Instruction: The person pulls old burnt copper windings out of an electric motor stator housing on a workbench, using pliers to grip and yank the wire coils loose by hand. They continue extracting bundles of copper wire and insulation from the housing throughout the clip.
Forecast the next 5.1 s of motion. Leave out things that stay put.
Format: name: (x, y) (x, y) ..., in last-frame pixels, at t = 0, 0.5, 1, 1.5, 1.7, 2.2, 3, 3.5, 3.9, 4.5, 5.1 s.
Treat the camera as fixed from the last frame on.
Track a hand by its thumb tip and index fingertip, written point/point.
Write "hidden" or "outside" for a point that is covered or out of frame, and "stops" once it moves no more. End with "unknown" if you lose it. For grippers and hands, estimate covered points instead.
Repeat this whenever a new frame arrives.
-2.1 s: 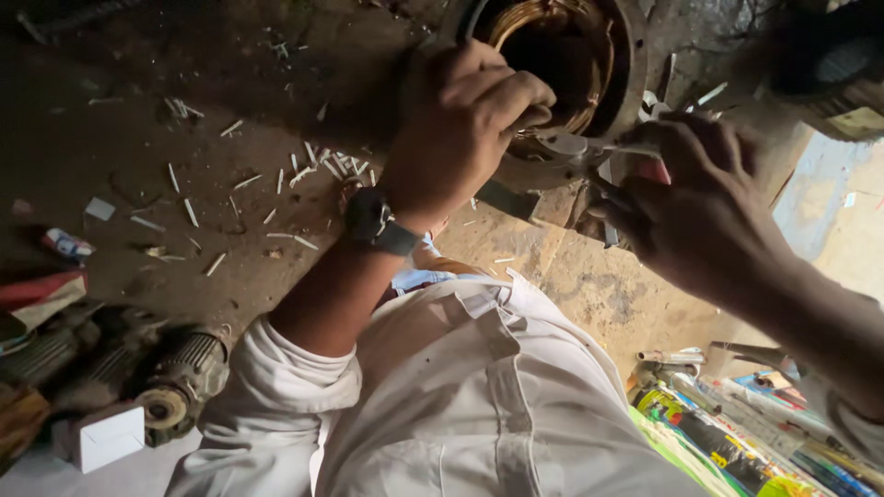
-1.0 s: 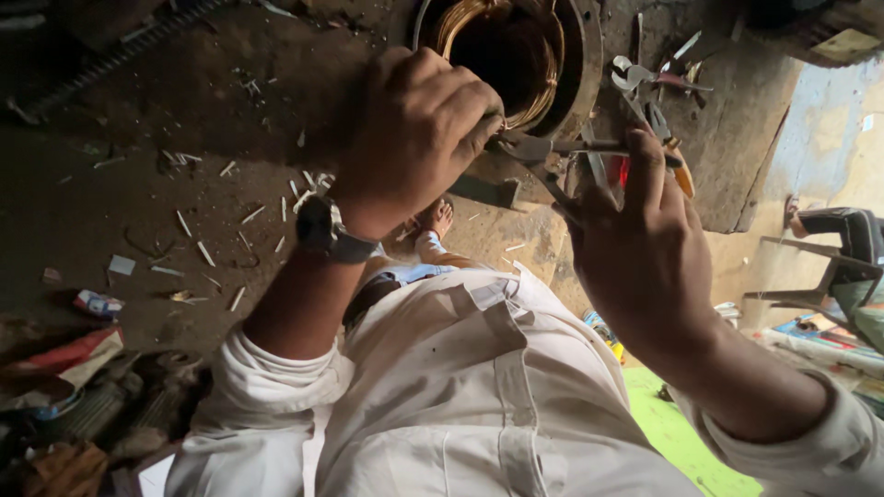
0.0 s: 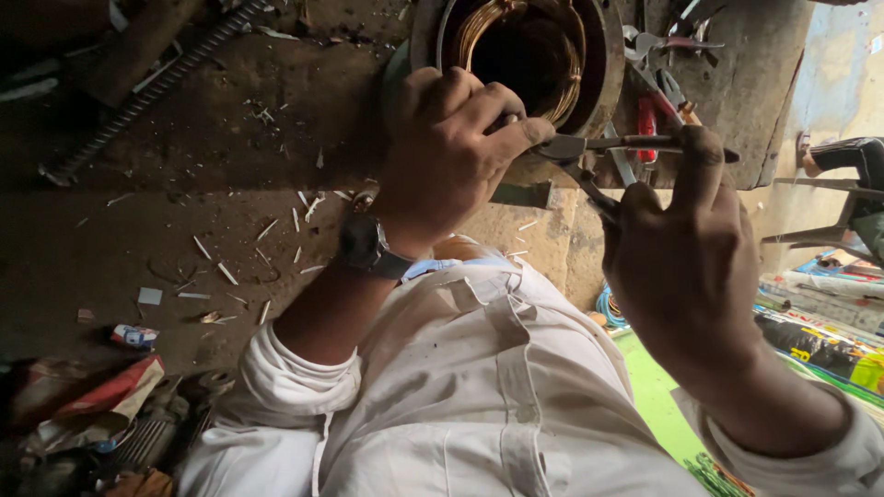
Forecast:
dark metal cutting pliers: (591, 160) (599, 151) (595, 144) (571, 168) (597, 167) (655, 67) (658, 54) (657, 40) (646, 55) (642, 54) (640, 47)
motor stator housing with copper windings: (518, 62) (529, 61) (533, 65) (537, 45) (539, 40) (535, 55) (515, 53) (518, 40) (512, 37) (514, 39) (510, 44)
left hand: (520, 143)/(542, 134) (499, 108)/(541, 53) (499, 112)/(534, 67) (519, 99)/(548, 48) (532, 94)/(548, 55) (599, 93)/(593, 37) (590, 92)/(607, 44) (582, 95)/(605, 31) (581, 73)/(605, 30) (562, 85)/(613, 27) (565, 65)/(608, 18)
right hand: (615, 212)/(638, 200) (605, 191)/(607, 169) (595, 177)/(585, 194) (599, 196)/(593, 190) (621, 207)/(590, 200) (661, 108)/(659, 66) (663, 98)/(679, 34) (656, 103)/(677, 43) (669, 85)/(674, 73) (655, 92)/(662, 61) (655, 95)/(656, 45)

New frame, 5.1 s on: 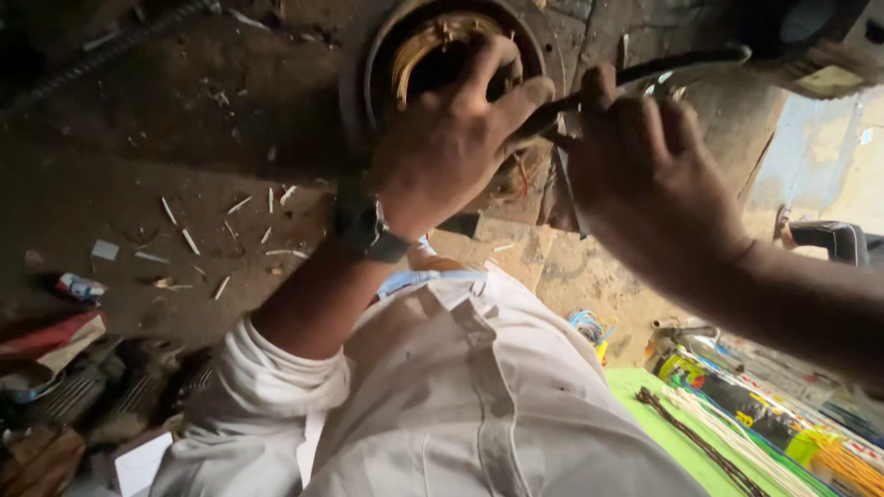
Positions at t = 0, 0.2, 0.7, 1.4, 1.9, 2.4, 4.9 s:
dark metal cutting pliers: (573, 117) (585, 113) (579, 119) (581, 123) (581, 124) (613, 214) (623, 235)
motor stator housing with copper windings: (453, 91) (451, 87) (450, 81) (441, 70) (460, 86) (459, 85) (486, 113)
left hand: (505, 120)/(547, 84) (512, 131)/(545, 82) (504, 123)/(543, 87) (514, 118)/(529, 62) (522, 131)/(514, 55) (515, 132)/(482, 122) (526, 7)/outside
right hand: (583, 165)/(589, 118) (643, 187)/(595, 121) (599, 191)/(595, 129) (635, 159)/(643, 127) (624, 149)/(597, 143) (633, 213)/(605, 217) (642, 244)/(618, 253)

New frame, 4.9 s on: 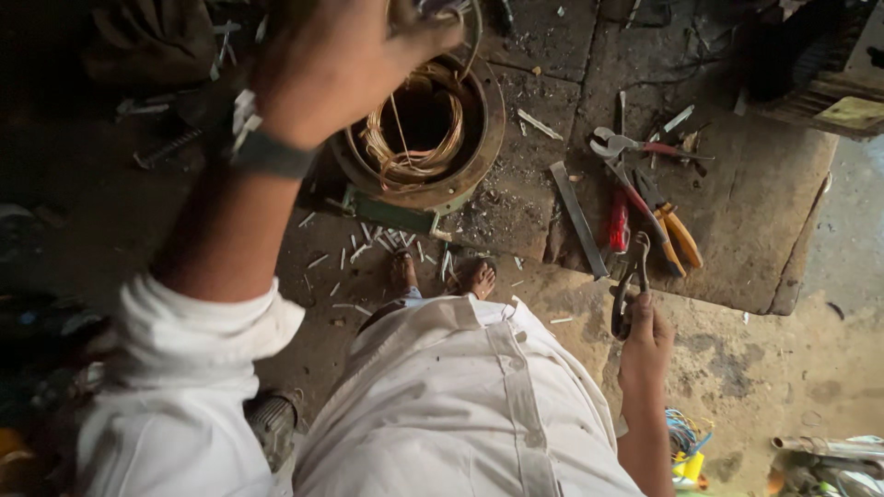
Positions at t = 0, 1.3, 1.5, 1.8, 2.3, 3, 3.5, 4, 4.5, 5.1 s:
dark metal cutting pliers: (631, 283) (702, 197) (708, 200) (700, 191) (696, 187) (692, 200) stops
motor stator housing with copper windings: (414, 131) (424, 120) (429, 120) (431, 117) (429, 118) (415, 114) (392, 109) (391, 114) (418, 136) (424, 128)
left hand: (427, 48)/(393, 8) (438, 128)/(411, 25) (458, 138)/(414, 11) (442, 128)/(424, 13) (456, 105)/outside (412, 87)/(372, 42) (422, 138)/(391, 124) (408, 143)/(397, 107) (412, 162)/(405, 135) (460, 115)/(439, 80)
right hand: (645, 290)/(623, 299) (688, 200)/(696, 209) (691, 201)/(707, 209) (691, 192)/(706, 191) (671, 201)/(690, 194) (525, 160)/(520, 144) (423, 153)/(389, 133) (445, 133)/(449, 129) (446, 192)/(452, 149) (534, 145)/(520, 121)

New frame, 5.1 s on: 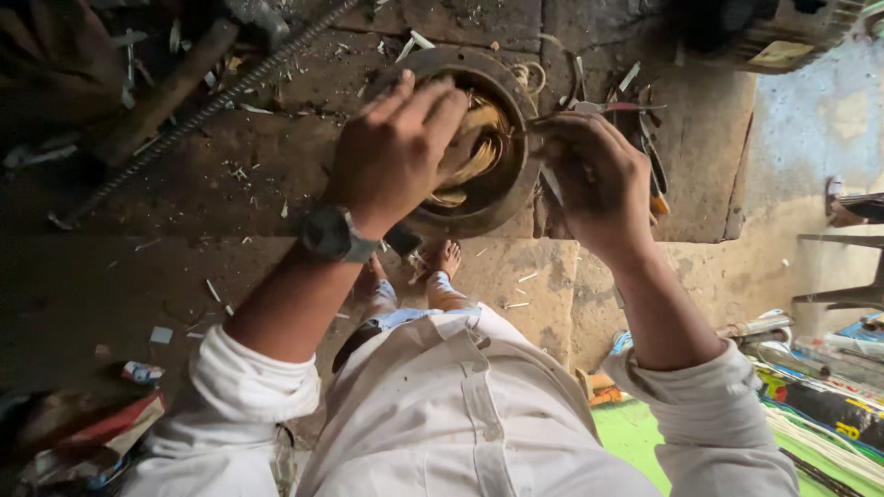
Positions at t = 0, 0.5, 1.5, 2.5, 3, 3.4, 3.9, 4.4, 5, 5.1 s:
motor stator housing with copper windings: (453, 145) (454, 145) (432, 149) (439, 118) (451, 132) (449, 139) (448, 136) (442, 136) (446, 140) (441, 144)
left hand: (480, 124)/(446, 88) (483, 184)/(447, 111) (411, 121)/(398, 60) (432, 172)/(419, 102) (450, 170)/(453, 150) (476, 148)/(461, 155) (434, 147)/(430, 132) (423, 138)/(424, 93) (450, 152)/(423, 139) (450, 160)/(424, 147)
right hand: (557, 144)/(542, 123) (522, 157)/(512, 113) (454, 219)/(471, 191) (546, 177)/(532, 104) (537, 122)/(516, 98) (551, 146)/(535, 128) (564, 166)/(544, 152) (485, 144)/(477, 79) (476, 139)/(452, 110) (474, 143)/(441, 123)

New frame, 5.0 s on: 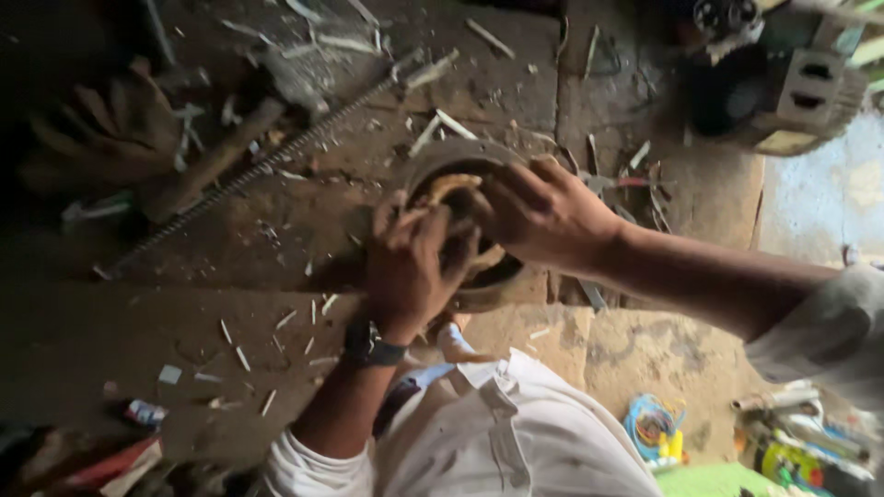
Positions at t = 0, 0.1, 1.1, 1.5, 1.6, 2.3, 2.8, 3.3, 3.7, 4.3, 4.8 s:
motor stator housing with copper windings: (472, 224) (469, 227) (468, 227) (468, 222) (479, 218) (446, 233) (506, 202) (486, 180) (472, 182) (482, 197) (483, 210)
left hand: (475, 235)/(450, 222) (475, 242)/(451, 229) (466, 255)/(458, 231) (456, 263)/(453, 228) (458, 265)/(456, 228) (399, 251)/(397, 231) (585, 189)/(545, 217) (529, 191)/(498, 192) (475, 184)/(452, 201) (465, 197)/(449, 207) (469, 203)/(457, 214)
right hand: (500, 223)/(479, 197) (498, 227)/(468, 209) (469, 244)/(482, 245) (467, 254)/(468, 248) (476, 254)/(481, 230) (469, 267)/(477, 233) (540, 219)/(537, 215) (514, 202)/(508, 194) (489, 177)/(495, 195) (476, 194)/(474, 198) (498, 218)/(512, 211)

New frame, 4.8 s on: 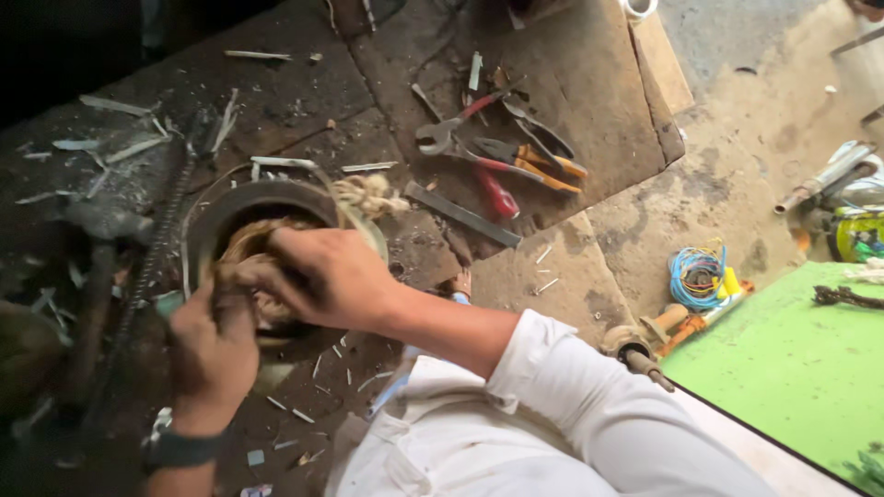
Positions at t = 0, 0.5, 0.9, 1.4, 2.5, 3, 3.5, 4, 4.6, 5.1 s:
motor stator housing with copper windings: (274, 262) (307, 259) (275, 269) (273, 269) (275, 274) (276, 262) (289, 266) (289, 254) (266, 282) (269, 274)
yellow-handled pliers: (530, 159) (530, 159) (530, 159) (530, 159) (511, 157) (523, 152) (532, 142) (419, 267) (384, 298) (443, 248)
left hand: (238, 275)/(259, 276) (289, 249)/(282, 266) (219, 288)/(207, 272) (177, 284)/(167, 271) (323, 296)/(282, 314) (257, 211)/(226, 237) (275, 212)/(256, 250) (295, 198)/(281, 214) (321, 277)/(294, 286) (328, 336)/(314, 330)
right hand: (261, 279)/(279, 260) (313, 243)/(317, 235) (247, 246)/(259, 247) (372, 189)/(350, 182) (499, 171)/(509, 146) (531, 163)/(534, 134) (529, 172)/(536, 158) (469, 312)/(427, 294) (389, 344)/(345, 372) (446, 323)/(450, 303)

